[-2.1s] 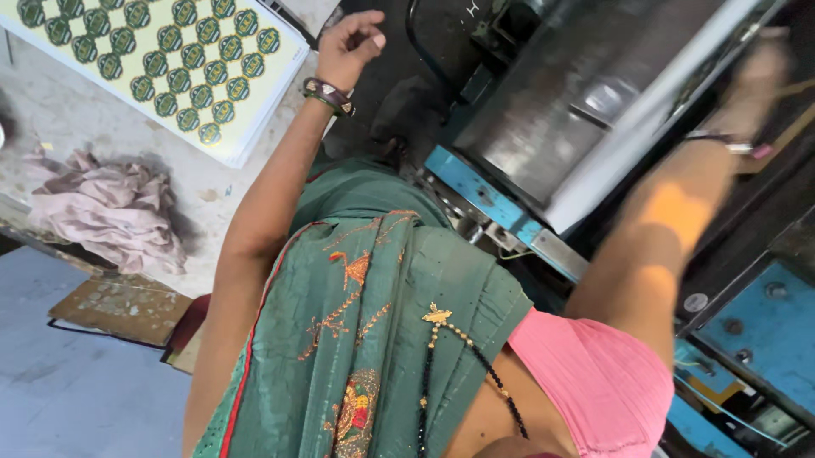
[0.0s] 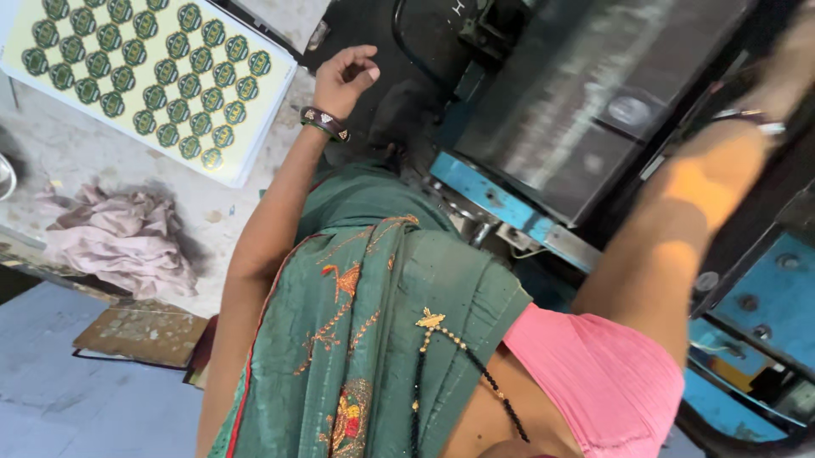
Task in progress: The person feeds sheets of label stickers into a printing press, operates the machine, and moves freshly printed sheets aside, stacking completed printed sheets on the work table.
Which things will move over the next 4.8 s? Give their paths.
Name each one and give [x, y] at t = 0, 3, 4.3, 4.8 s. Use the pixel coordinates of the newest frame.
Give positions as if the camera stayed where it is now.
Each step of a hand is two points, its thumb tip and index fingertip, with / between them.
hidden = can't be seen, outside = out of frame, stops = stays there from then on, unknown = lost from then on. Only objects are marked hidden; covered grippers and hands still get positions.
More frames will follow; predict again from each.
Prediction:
sheet of green and gold label stickers: hidden [188, 127] [159, 105] [159, 105]
left hand: [380, 68]/[378, 43] [144, 88]/[98, 85] [295, 68]/[289, 41] [336, 6]/outside
right hand: [738, 20]/[769, 4] [358, 119]/[357, 82] unknown

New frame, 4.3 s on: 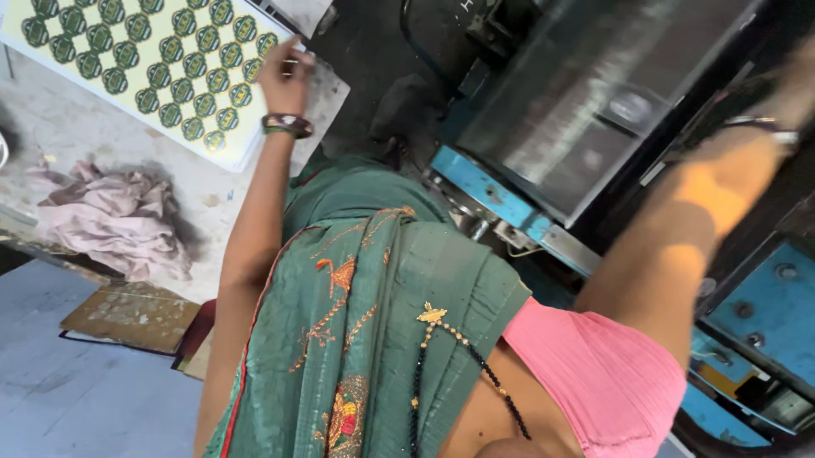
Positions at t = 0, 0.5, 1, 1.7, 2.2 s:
sheet of green and gold label stickers: hidden [401, 47] [214, 75] [195, 67] [151, 57]
left hand: [300, 53]/[296, 25] outside [153, 70]/[91, 73] [151, 73]/[104, 86] [328, 48]/[302, 7]

